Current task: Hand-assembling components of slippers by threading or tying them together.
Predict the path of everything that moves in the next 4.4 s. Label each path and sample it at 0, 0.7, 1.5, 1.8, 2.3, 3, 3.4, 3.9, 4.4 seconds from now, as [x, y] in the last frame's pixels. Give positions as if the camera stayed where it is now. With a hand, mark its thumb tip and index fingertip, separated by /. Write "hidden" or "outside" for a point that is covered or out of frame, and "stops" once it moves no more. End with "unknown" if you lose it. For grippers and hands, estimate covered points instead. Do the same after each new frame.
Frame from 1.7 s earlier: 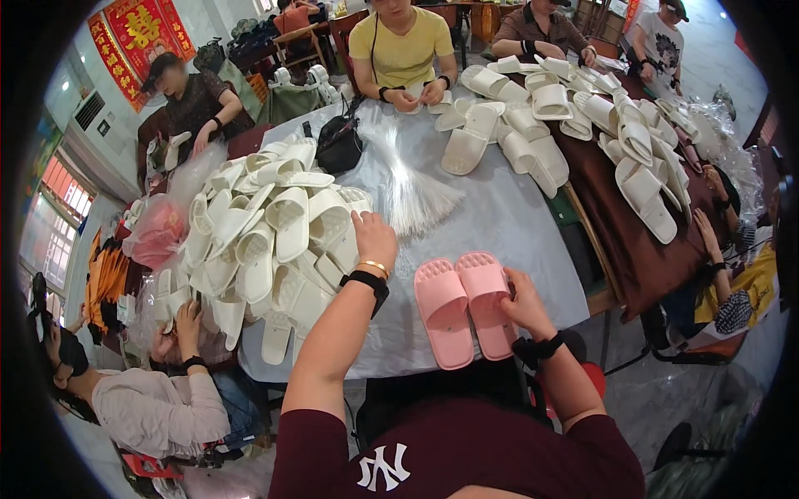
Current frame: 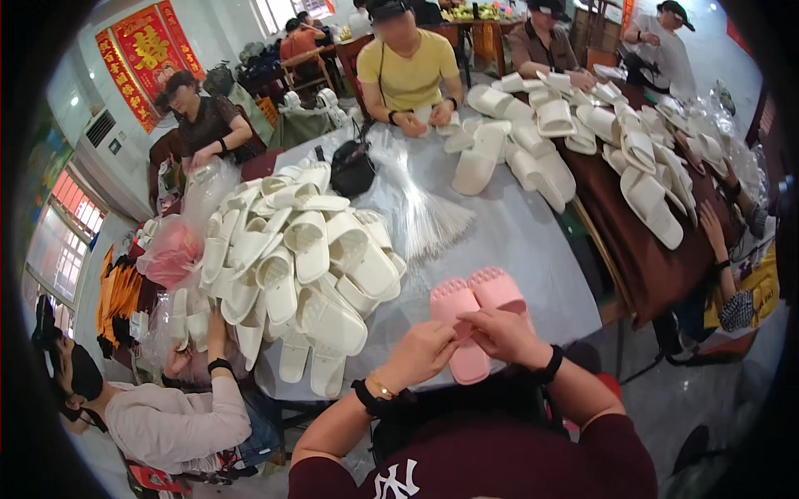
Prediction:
pink slipper: [502, 303] [502, 303] [506, 310] [504, 306] [505, 317] [505, 317] [505, 317] [502, 332] [502, 331]
thin clear plastic tie: [457, 327] [495, 382] [482, 344] [481, 335] [468, 303] [472, 278] stops
left hand: [452, 344]/[449, 338] [462, 360]/[463, 358] [452, 347]/[465, 326] [458, 349]/[468, 330] [446, 283]/[435, 284] [444, 280]/[441, 281] [444, 279]/[441, 277] [460, 277]/[459, 275] [461, 277]/[460, 275]
right hand: [481, 330]/[470, 313] [513, 391]/[520, 390] [504, 359]/[510, 364] [495, 341]/[501, 346] [496, 326]/[497, 322] [501, 266]/[502, 263] [499, 262]/[497, 257] [483, 267]/[480, 266] [481, 266]/[478, 265]

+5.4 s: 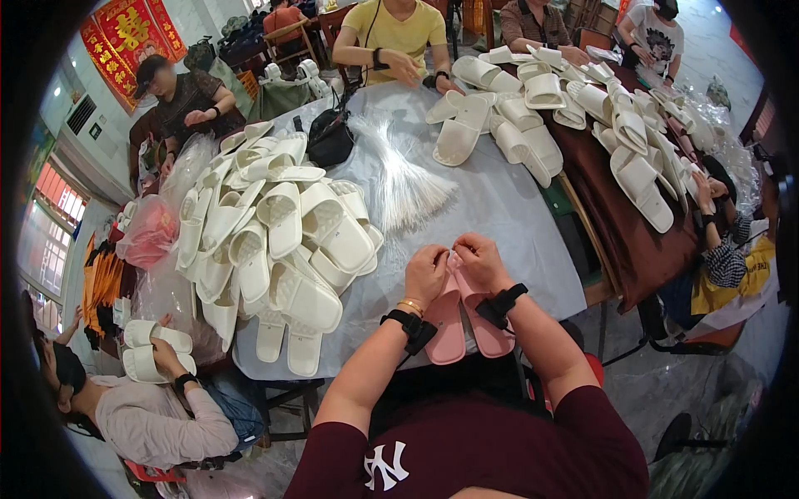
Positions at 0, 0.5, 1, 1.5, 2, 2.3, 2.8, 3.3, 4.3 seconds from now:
pink slipper: [444, 317] [444, 319] [445, 317] [445, 314] [446, 318] [445, 318] [435, 308] [426, 293] [202, 216]
pink slipper: [483, 312] [484, 315] [486, 314] [486, 312] [484, 313] [485, 314] [482, 306] [469, 318] [245, 188]
left hand: [446, 254]/[446, 252] [447, 256]/[446, 254] [447, 256]/[447, 255] [449, 255]/[448, 255] [454, 256]/[452, 254] [454, 260]/[449, 259] [458, 300]/[449, 289] [456, 301]/[449, 294] [239, 222]/[229, 215]
right hand: [460, 246]/[457, 248] [459, 252]/[458, 253] [459, 252]/[459, 252] [457, 255]/[458, 254] [457, 252]/[458, 252] [457, 253]/[458, 254] [501, 233]/[500, 231] [507, 258]/[503, 263] [509, 267]/[505, 266]

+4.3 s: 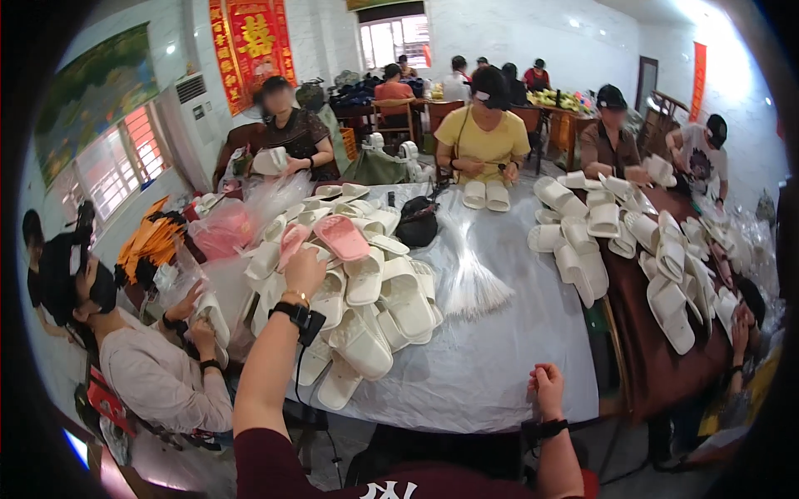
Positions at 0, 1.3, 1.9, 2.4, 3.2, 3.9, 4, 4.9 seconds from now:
white slipper: [584, 268] [581, 256] [534, 319] [497, 361] [469, 359] [512, 383] stops
white slipper: [566, 261] [543, 251] [492, 366] [479, 379] [428, 385] [467, 382] stops
left hand: [324, 262]/[316, 253] [466, 397]/[464, 380] [462, 355]/[466, 347] [464, 359]/[467, 346] [420, 379]/[410, 367] [455, 406]/[453, 375] [459, 396]/[463, 374] [454, 332]/[452, 331]
right hand: [539, 367]/[536, 366] [597, 278]/[593, 282] [579, 351]/[568, 354] [521, 405]/[517, 399] [484, 360]/[499, 351] [529, 376]/[538, 380] [535, 376]/[544, 380] [533, 388]/[542, 382]

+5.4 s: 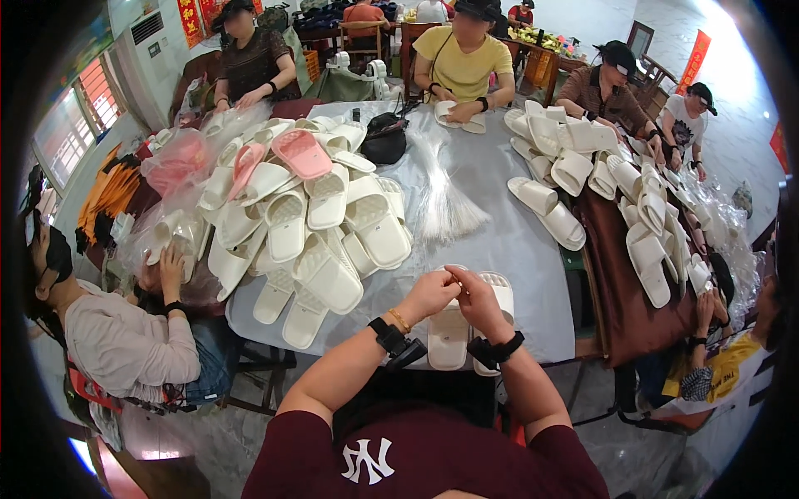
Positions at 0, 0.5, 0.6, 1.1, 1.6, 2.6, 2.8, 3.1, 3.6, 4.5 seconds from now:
thin clear plastic tie: [454, 277] [449, 316] [454, 331] [463, 368] [455, 394] [454, 359] [460, 368] [459, 370] [461, 386] [450, 375]
left hand: [456, 284]/[454, 289] [441, 272]/[443, 284] [440, 274]/[443, 284] [437, 370]/[431, 377] [439, 373]/[432, 383] [458, 342]/[456, 355] [459, 346]/[457, 358] [462, 344]/[461, 356] [446, 375]/[438, 389] [443, 350]/[438, 361]
right hand: [462, 286]/[455, 273] [464, 347]/[457, 355] [478, 365]/[471, 375] [494, 342]/[488, 354] [487, 332]/[486, 346] [462, 395]/[458, 387] [467, 389]/[461, 384] [462, 385]/[455, 390] [482, 392]/[486, 386] [464, 381]/[467, 381]

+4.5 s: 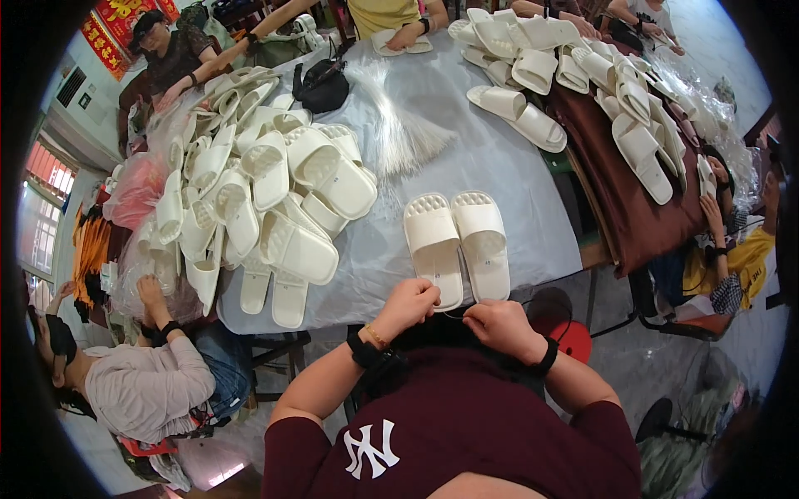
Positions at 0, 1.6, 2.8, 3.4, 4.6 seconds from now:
white slipper: [482, 245] [482, 245] [482, 245] [476, 263] [475, 260]
white slipper: [433, 248] [433, 248] [433, 248] [437, 267] [439, 265]
thin clear plastic tie: [452, 316] [447, 201] hidden [448, 201] [450, 200]
left hand: [438, 291]/[436, 303] [407, 202]/[403, 204] [404, 209]/[403, 214] [439, 201]/[439, 199] [442, 204]/[441, 203]
right hand: [468, 320]/[472, 319] [484, 184]/[484, 183] [473, 189]/[472, 188] [459, 196]/[457, 199] [461, 196]/[458, 196]

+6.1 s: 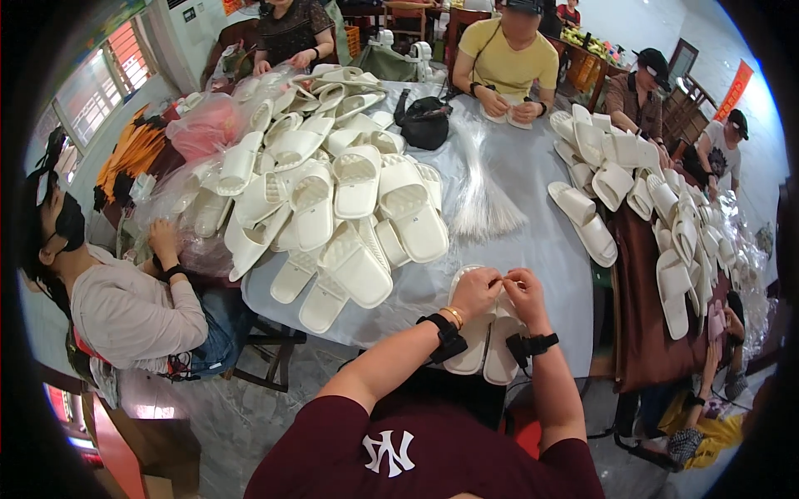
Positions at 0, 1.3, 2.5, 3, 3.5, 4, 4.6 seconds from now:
white slipper: [503, 337] [292, 118] hidden hidden hidden hidden hidden
white slipper: [468, 329] [255, 130] hidden hidden hidden hidden hidden
left hand: [500, 283]/[498, 282] [278, 109]/[277, 107] unknown
right hand: [505, 284]/[506, 281] [544, 283]/[539, 283] unknown

